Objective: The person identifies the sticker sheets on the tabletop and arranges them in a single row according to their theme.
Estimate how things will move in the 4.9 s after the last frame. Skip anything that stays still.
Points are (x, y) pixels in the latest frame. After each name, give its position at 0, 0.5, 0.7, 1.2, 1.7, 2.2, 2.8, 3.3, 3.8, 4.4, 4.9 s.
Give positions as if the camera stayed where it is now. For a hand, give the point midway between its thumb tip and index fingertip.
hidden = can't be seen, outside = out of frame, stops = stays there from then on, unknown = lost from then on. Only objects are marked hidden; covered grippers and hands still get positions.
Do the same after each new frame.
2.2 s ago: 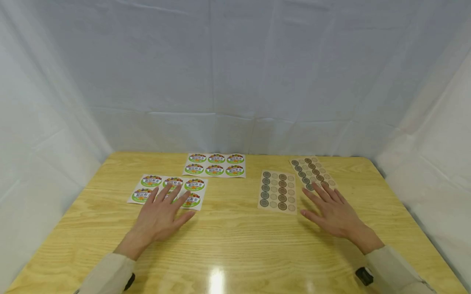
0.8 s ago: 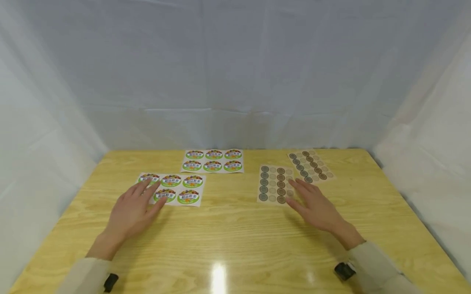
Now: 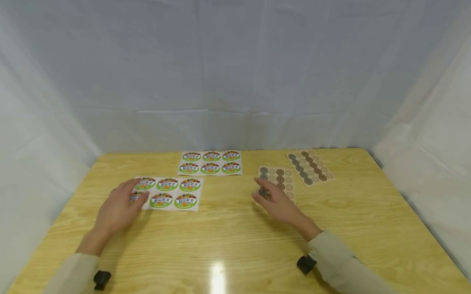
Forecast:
left hand: (142, 185) (132, 183) (129, 182) (130, 180) (134, 179) (135, 178) (137, 177) (138, 179) stops
right hand: (248, 184) (228, 182) (219, 180) (203, 179) (198, 179) (195, 181) stops

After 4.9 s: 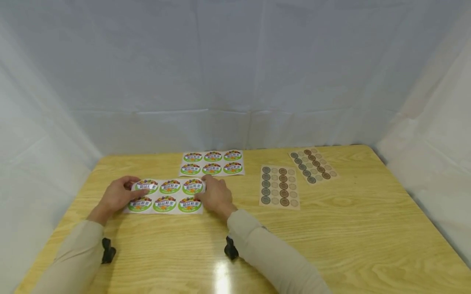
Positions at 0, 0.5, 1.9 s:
white sheet of oval fruit stickers: (167, 195) (165, 200) (112, 248)
left hand: (142, 183) (135, 185) (82, 230)
right hand: (194, 185) (190, 185) (148, 231)

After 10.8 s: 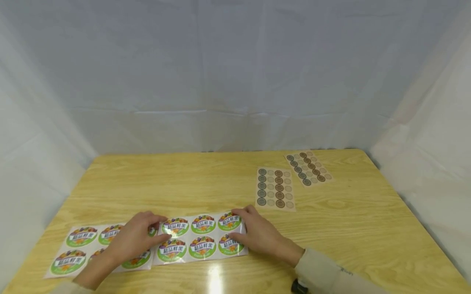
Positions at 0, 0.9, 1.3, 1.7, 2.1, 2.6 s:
left hand: (168, 226) (162, 228) (166, 224) (176, 218) (190, 210) (220, 198)
right hand: (225, 220) (227, 218) (233, 216) (242, 209) (260, 193) (279, 180)

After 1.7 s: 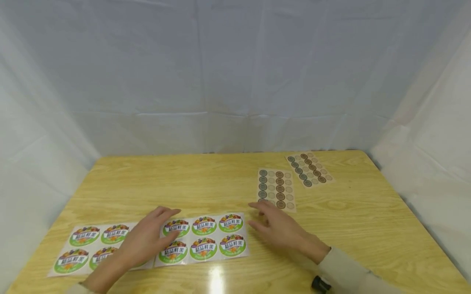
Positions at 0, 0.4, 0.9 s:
left hand: (177, 218) (191, 210) (221, 199)
right hand: (243, 210) (260, 194) (280, 181)

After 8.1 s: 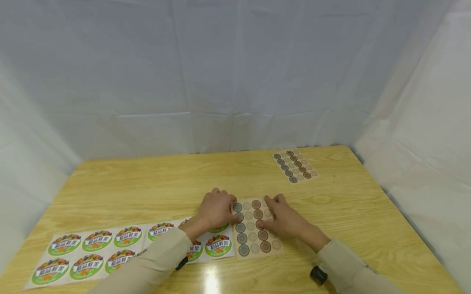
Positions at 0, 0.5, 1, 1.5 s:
left hand: (233, 208) (232, 208) (233, 204) (238, 198)
right hand: (255, 206) (253, 206) (253, 206) (262, 194)

